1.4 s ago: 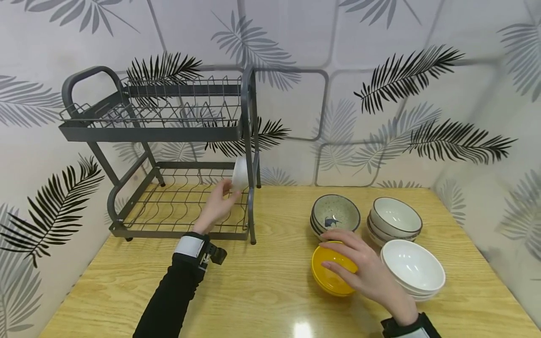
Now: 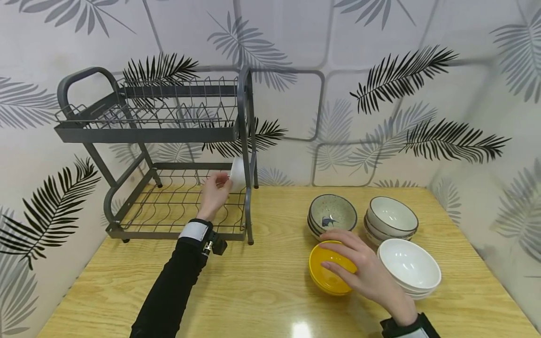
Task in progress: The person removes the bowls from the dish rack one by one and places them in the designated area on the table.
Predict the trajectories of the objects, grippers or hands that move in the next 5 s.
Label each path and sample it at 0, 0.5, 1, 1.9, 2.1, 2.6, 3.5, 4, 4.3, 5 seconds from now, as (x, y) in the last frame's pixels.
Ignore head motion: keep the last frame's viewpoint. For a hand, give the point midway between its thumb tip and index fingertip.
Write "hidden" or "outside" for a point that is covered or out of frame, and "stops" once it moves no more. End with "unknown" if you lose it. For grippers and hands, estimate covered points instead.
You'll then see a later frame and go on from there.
white bowl: (238, 174) (238, 173) (236, 174) (221, 182) (226, 181) (250, 185) (278, 208) (287, 222) (291, 227) (314, 231)
left hand: (234, 177) (237, 177) (232, 176) (218, 188) (222, 189) (242, 197) (269, 218) (279, 230) (282, 235) (287, 231)
right hand: (317, 250) (318, 250) (320, 250) (315, 247) (313, 244) (312, 232) (305, 215) (299, 230) (304, 237) (324, 246)

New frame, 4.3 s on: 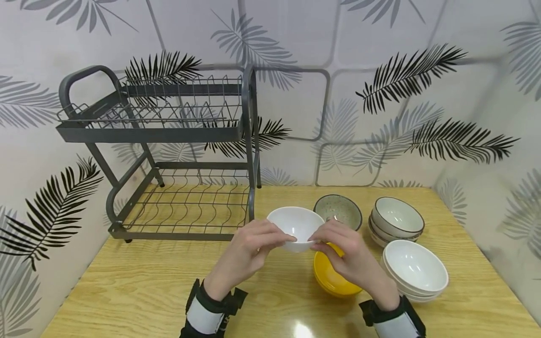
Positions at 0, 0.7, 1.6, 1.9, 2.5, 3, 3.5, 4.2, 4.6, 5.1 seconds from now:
white bowl: (296, 228) (320, 232) (363, 237) (379, 239) (400, 245) (409, 250) (414, 256) (418, 260) stops
right hand: (309, 239) (329, 248) (371, 256) (385, 259) (399, 266) (408, 271) (412, 275) (415, 280) stops

